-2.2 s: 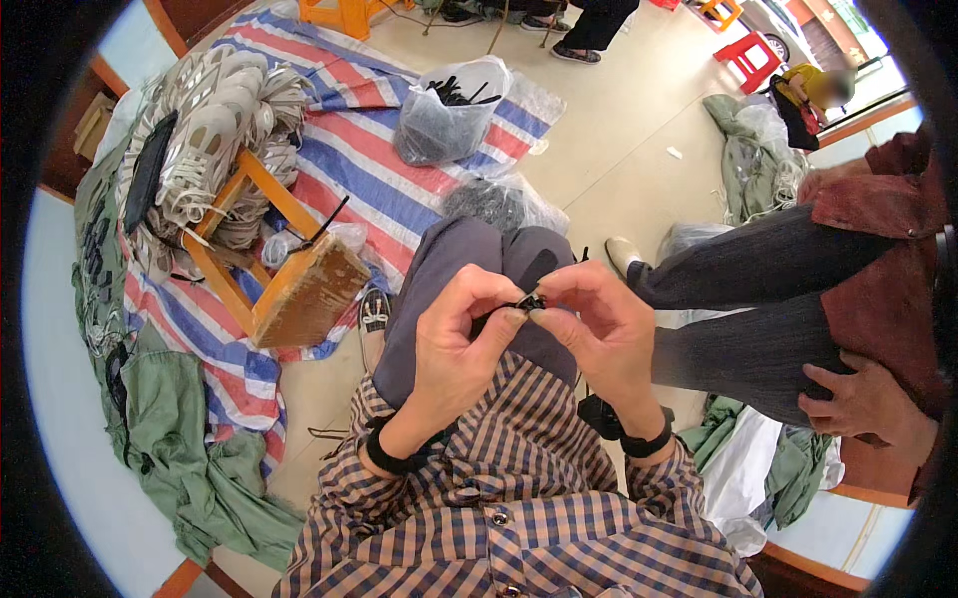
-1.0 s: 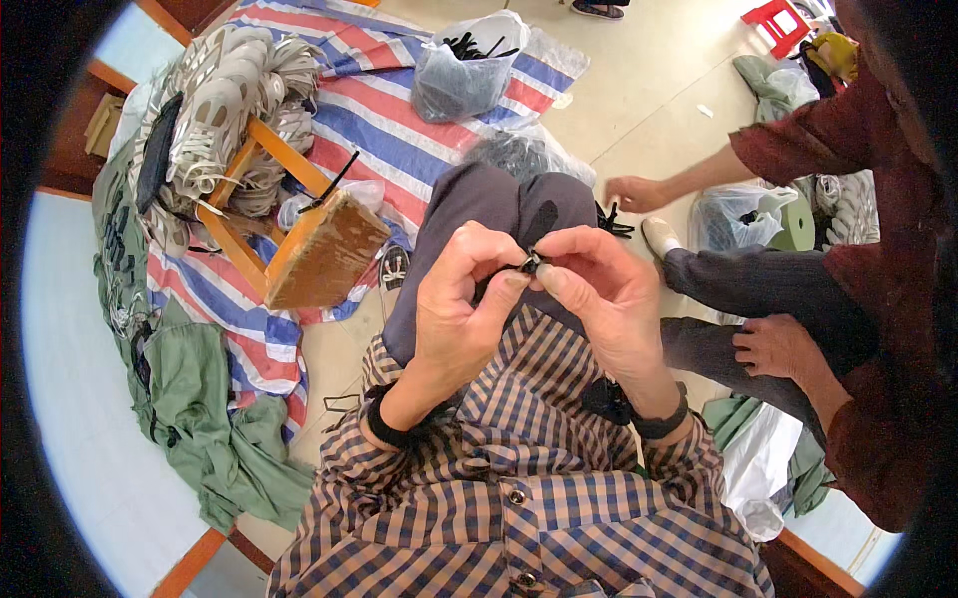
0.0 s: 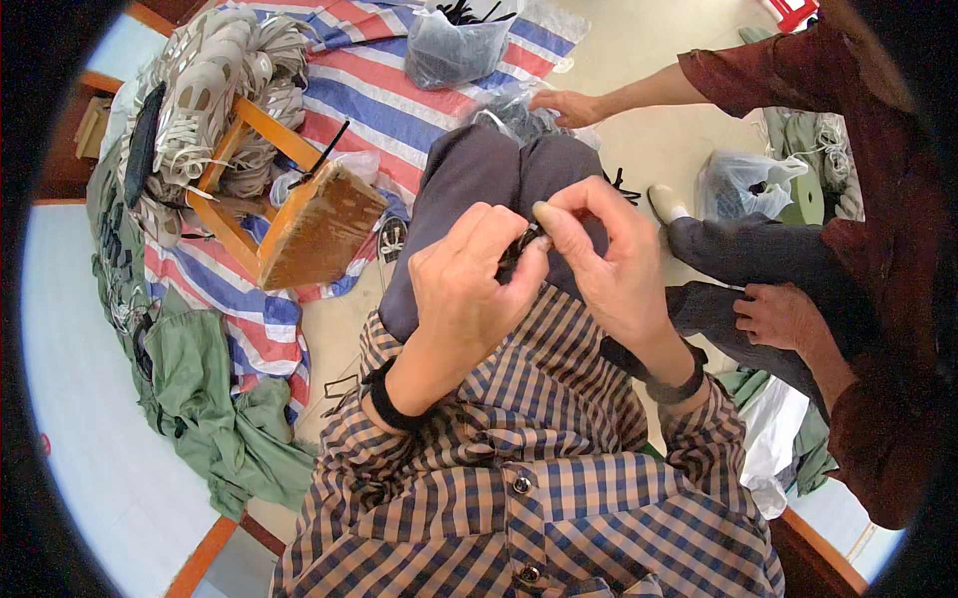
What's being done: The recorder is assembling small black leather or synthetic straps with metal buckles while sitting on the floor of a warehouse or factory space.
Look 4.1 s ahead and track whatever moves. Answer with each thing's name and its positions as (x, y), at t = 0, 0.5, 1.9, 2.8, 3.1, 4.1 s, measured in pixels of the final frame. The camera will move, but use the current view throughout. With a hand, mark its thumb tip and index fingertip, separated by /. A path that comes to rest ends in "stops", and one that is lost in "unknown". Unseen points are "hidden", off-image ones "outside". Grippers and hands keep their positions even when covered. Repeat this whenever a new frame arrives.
black strap with metal buckle: (527, 238) (530, 235) (521, 238) (389, 260) (396, 274) (471, 230)
left hand: (534, 236)/(518, 234) (524, 254)/(524, 214) (506, 256)/(493, 218) (386, 273)/(422, 274) (390, 288)/(430, 279) (460, 270)/(499, 264)
right hand: (543, 216)/(551, 220) (565, 200)/(553, 221) (543, 193)/(529, 211) (392, 237)/(398, 236) (403, 230)/(399, 226) (489, 168)/(475, 176)

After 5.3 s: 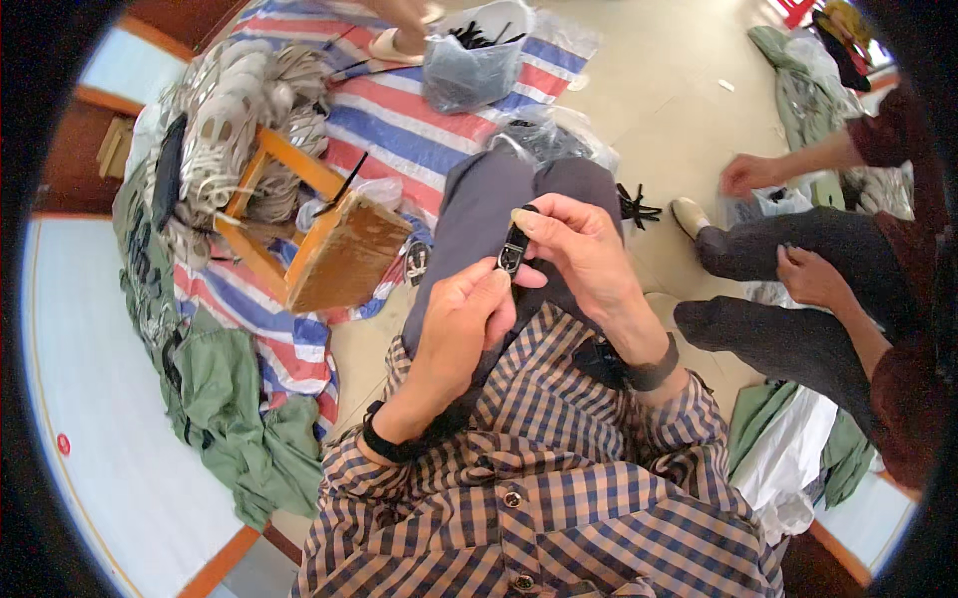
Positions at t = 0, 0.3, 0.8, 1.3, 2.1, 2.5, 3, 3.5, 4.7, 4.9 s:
black strap with metal buckle: (510, 257) (589, 245) (594, 250) (587, 279) (501, 296) (507, 285) (472, 303) (458, 313) (477, 315) (479, 313)
left hand: (504, 271)/(536, 279) (580, 246)/(594, 270) (572, 267)/(579, 288) (588, 264)/(605, 292) (491, 299)/(513, 316) (499, 301)/(519, 313) (448, 311)/(447, 274) (447, 324)/(437, 281) (464, 327)/(492, 356) (466, 333)/(486, 357)
right hand: (526, 218)/(516, 221) (601, 221)/(584, 231) (611, 215)/(604, 221) (608, 248)/(604, 240) (511, 266)/(503, 285) (527, 258)/(512, 266) (552, 279)/(521, 247) (511, 286)/(502, 265) (488, 290)/(489, 300) (490, 279)/(489, 290)

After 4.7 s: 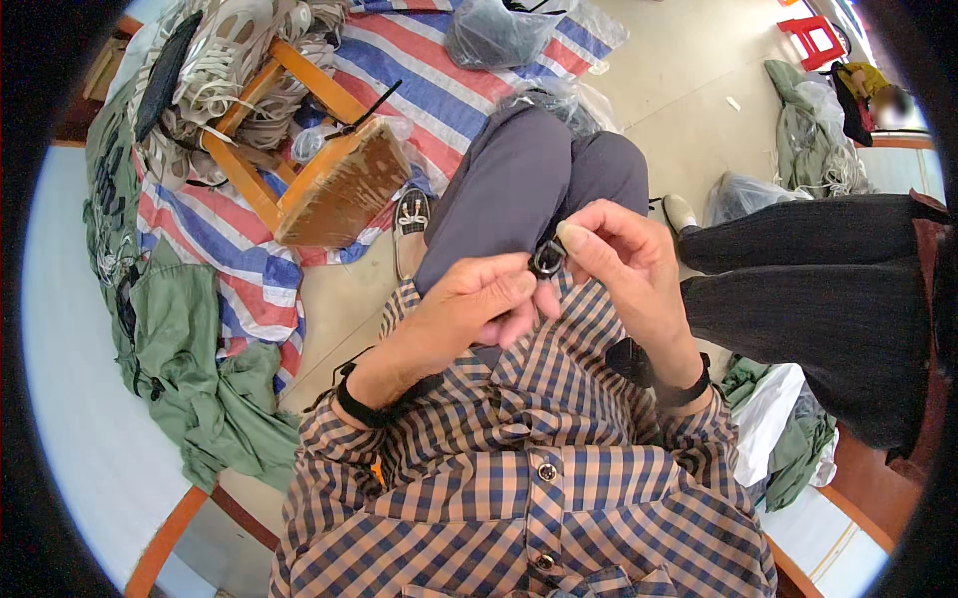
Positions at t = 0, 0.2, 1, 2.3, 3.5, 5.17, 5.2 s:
black strap with metal buckle: (546, 262) (541, 260) (384, 207) (373, 185) (441, 219) stops
black strap with metal buckle: (368, 112) (368, 112) (368, 112) (396, 178) (465, 223) (462, 237) (462, 237)
left hand: (534, 271)/(549, 307) (528, 279)/(538, 308) (386, 228)/(408, 227) (379, 204)/(397, 176) (431, 237)/(476, 232) (442, 250)/(478, 231) (443, 249)/(479, 232)
right hand: (567, 237)/(559, 248) (561, 227)/(552, 239) (426, 156)/(429, 163) (409, 169)/(407, 165) (476, 165)/(463, 164) (466, 184)/(458, 181) (466, 183)/(459, 180)

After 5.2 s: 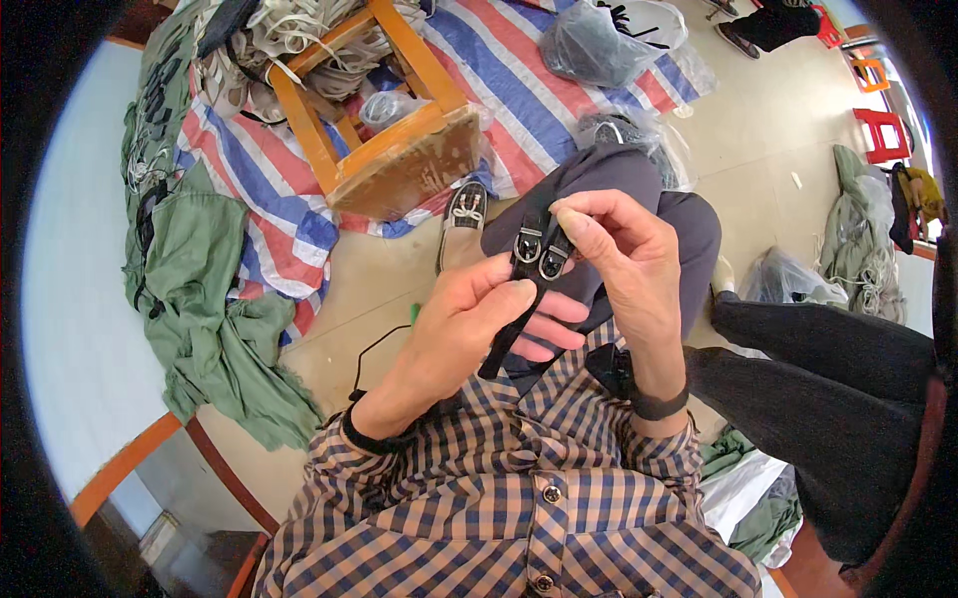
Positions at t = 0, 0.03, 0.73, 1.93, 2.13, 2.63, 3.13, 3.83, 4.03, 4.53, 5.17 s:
black strap with metal buckle: (527, 250) (527, 250) (519, 245) (526, 244) (527, 244) (524, 244) (525, 237) (435, 241) (438, 237) (388, 227) (414, 211)
black strap with metal buckle: (548, 269) (548, 269) (546, 265) (549, 263) (550, 263) (548, 261) (546, 260) (509, 222) (507, 220) (446, 112) (425, 132)
right hand: (570, 217)/(560, 210) (571, 217)/(561, 209) (594, 207)/(561, 204) (585, 213)/(561, 208) (586, 211)/(562, 206) (579, 210)/(553, 210) (571, 209)/(548, 214) (584, 158)/(558, 157) (573, 161)/(551, 165) (524, 94)/(514, 98) (467, 104)/(472, 107)

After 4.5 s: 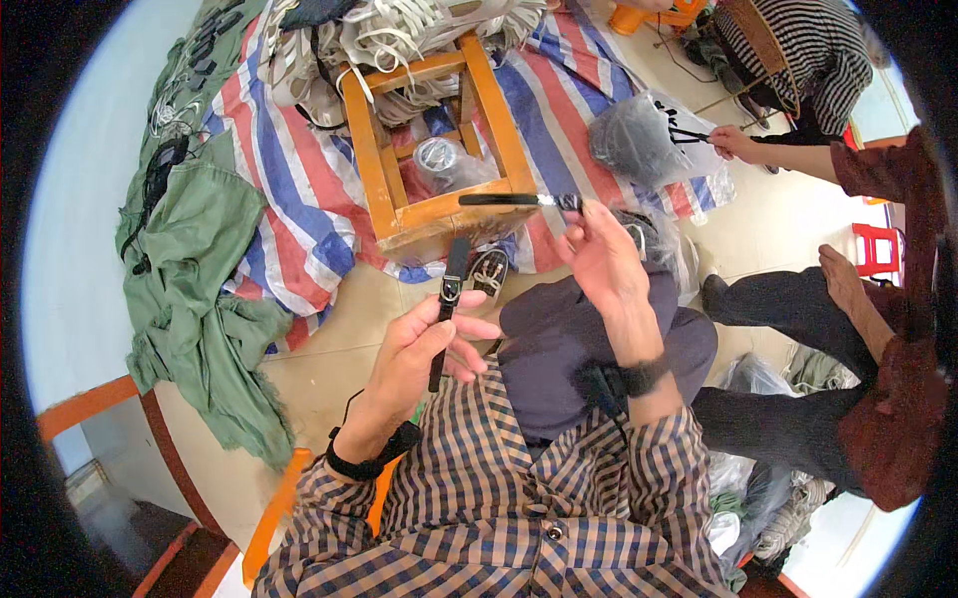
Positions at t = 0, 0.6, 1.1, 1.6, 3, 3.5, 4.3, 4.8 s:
black strap with metal buckle: (449, 296) (477, 287) (480, 291) (503, 267) (640, 248) (629, 239) (638, 280) (624, 284)
black strap with metal buckle: (527, 200) (485, 199) (467, 171) (467, 171) (467, 171) (403, 187) (526, 175) (532, 185)
left hand: (452, 322)/(474, 299) (479, 312)/(498, 291) (483, 316)/(502, 291) (502, 296)/(523, 288) (390, 220)/(398, 214) (384, 219)/(395, 210) (444, 202)/(470, 187) (466, 203)/(484, 189)
right hand: (596, 203)/(585, 202) (530, 184)/(532, 187) (542, 171)/(553, 154) (523, 251)/(490, 259) (637, 254)/(625, 247) (627, 245)/(615, 239) (631, 288)/(614, 275) (620, 293)/(602, 280)

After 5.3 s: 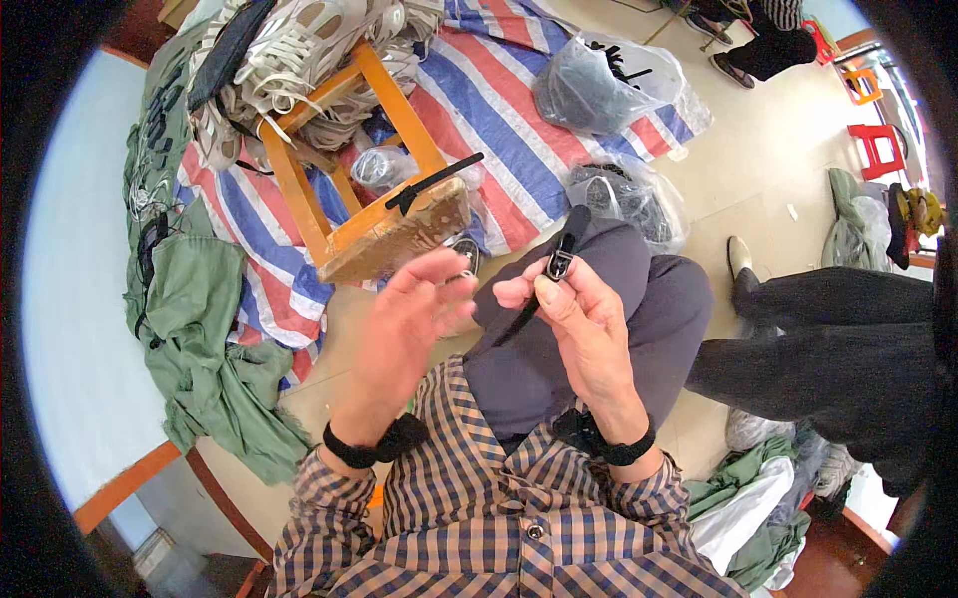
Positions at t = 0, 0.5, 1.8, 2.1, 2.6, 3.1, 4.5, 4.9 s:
black strap with metal buckle: (555, 269) (561, 337) (531, 406) stops
left hand: (417, 281)/(437, 247) (552, 379)/(546, 318) (548, 409)/(544, 388) (546, 406)/(543, 385) (546, 403)/(544, 385) (552, 410)/(540, 383) (549, 406)/(545, 377) (552, 406)/(551, 381)
right hand: (546, 287)/(527, 266) (612, 346)/(596, 316) (595, 374)/(563, 376) (597, 371)/(565, 373) (591, 374)/(562, 370) (593, 370)/(561, 367) (582, 381)/(573, 345) (582, 386)/(571, 339)

